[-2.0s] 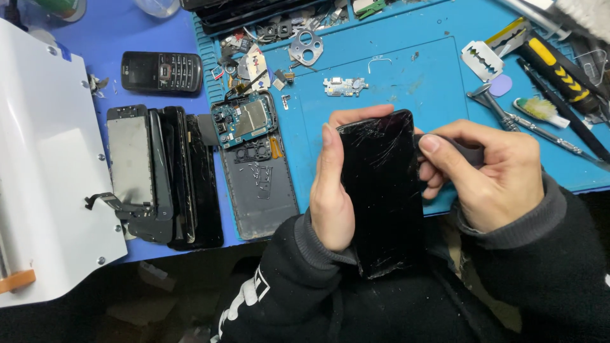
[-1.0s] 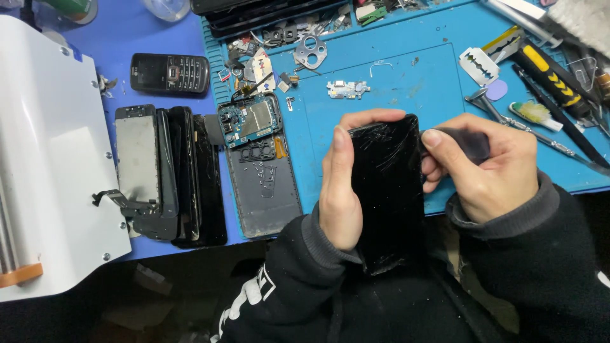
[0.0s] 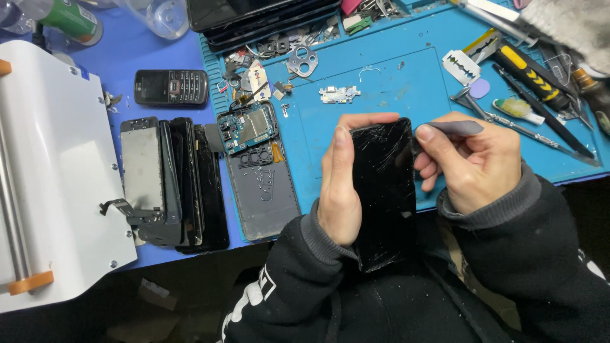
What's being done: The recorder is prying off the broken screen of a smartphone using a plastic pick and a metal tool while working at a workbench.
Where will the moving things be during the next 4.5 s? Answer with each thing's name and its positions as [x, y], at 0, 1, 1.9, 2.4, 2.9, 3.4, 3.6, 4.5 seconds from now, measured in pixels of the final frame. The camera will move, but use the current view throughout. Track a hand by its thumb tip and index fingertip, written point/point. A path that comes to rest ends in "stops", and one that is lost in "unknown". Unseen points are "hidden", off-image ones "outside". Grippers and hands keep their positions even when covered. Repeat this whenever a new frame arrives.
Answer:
black smartphone with cracked screen: [385, 195] [369, 194] [375, 199] [376, 195] [376, 201] [376, 200] [376, 200] [372, 194]
thin blue plastic pry card: [453, 129] [431, 114] [440, 95] [440, 93] [443, 95] [442, 95] [443, 94] [443, 114]
left hand: [336, 127]/[391, 119] [313, 119]/[368, 109] [326, 116]/[387, 114] [318, 113]/[379, 108] [331, 116]/[388, 116] [327, 112]/[390, 114] [327, 113]/[388, 116] [308, 116]/[370, 109]
right hand: [422, 133]/[416, 139] [404, 130]/[397, 132] [418, 118]/[412, 124] [411, 120]/[410, 127] [420, 119]/[415, 126] [417, 121]/[412, 127] [420, 118]/[414, 128] [412, 137]/[409, 155]

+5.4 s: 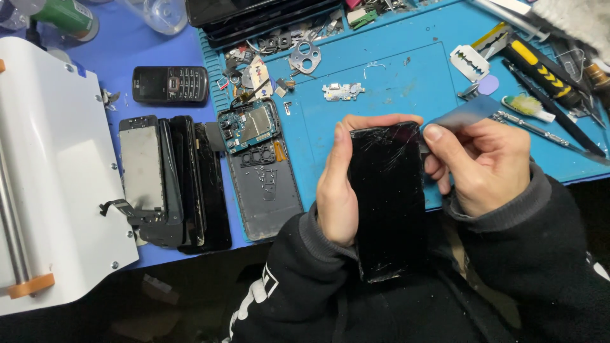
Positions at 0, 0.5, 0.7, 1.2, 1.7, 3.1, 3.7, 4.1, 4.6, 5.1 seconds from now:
thin blue plastic pry card: [463, 115] [467, 113] [456, 101] [453, 99] [453, 95] [448, 93] [445, 91] stops
left hand: [335, 126]/[397, 130] [334, 129]/[394, 130] [328, 117]/[394, 122] [326, 123]/[387, 117] [324, 121]/[385, 115] [327, 120]/[387, 119] [327, 119]/[387, 117] [336, 118]/[392, 120] stops
right hand: [431, 132]/[427, 139] [434, 130]/[428, 135] [428, 125]/[422, 128] [425, 121]/[420, 130] [423, 119]/[419, 128] [420, 125]/[414, 123] [419, 123]/[415, 125] [424, 122]/[419, 128] [422, 123]/[419, 133] [422, 124]/[420, 133]

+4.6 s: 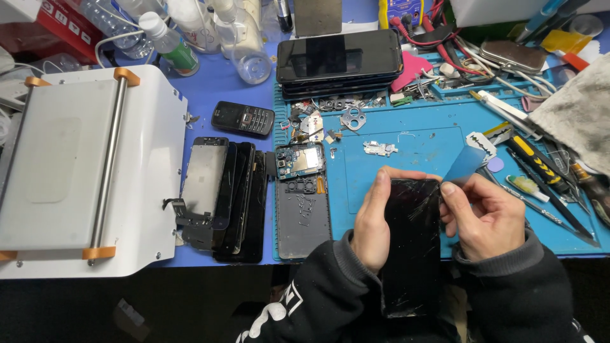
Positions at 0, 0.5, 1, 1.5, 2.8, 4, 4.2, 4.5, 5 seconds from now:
black smartphone with cracked screen: [413, 247] [414, 247] [416, 249] [418, 251] [390, 231] [394, 230] [407, 226] [454, 219] [487, 227]
thin blue plastic pry card: [463, 165] [463, 165] [467, 175] [467, 177] [468, 224] hidden hidden hidden hidden
left hand: [381, 171]/[424, 180] [380, 172]/[424, 181] [379, 177]/[421, 184] [387, 182]/[429, 190] [334, 170]/[375, 181] [320, 177]/[359, 171] [317, 180]/[358, 177] [380, 191]/[375, 174] [442, 259]/[423, 172]
right hand: [447, 188]/[443, 196] [446, 189]/[444, 197] [449, 194]/[443, 198] [452, 197]/[448, 205] [449, 255]/[453, 275] [443, 245]/[440, 239] [448, 241]/[453, 227] [499, 202]/[498, 194] [530, 196]/[523, 196]

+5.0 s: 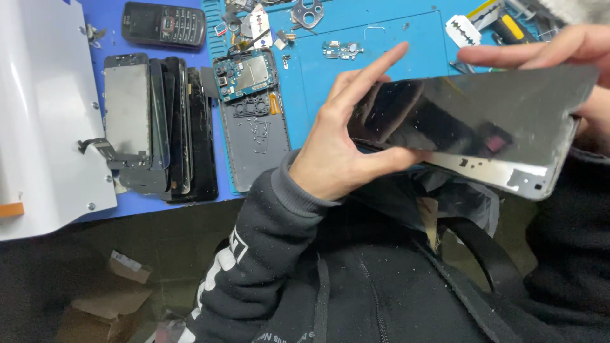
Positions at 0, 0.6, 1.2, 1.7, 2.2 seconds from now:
black smartphone with cracked screen: [472, 124] [449, 89] [461, 80] [462, 77] [326, 33]
left hand: [419, 167]/[399, 60] [397, 118]/[379, 64] [390, 107]/[386, 47] [401, 97]/[389, 40] [344, 61]/[368, 52]
right hand: [525, 80]/[517, 81] [489, 93]/[506, 69] [460, 160]/[521, 22] [459, 152]/[517, 17] [457, 116]/[512, 8]

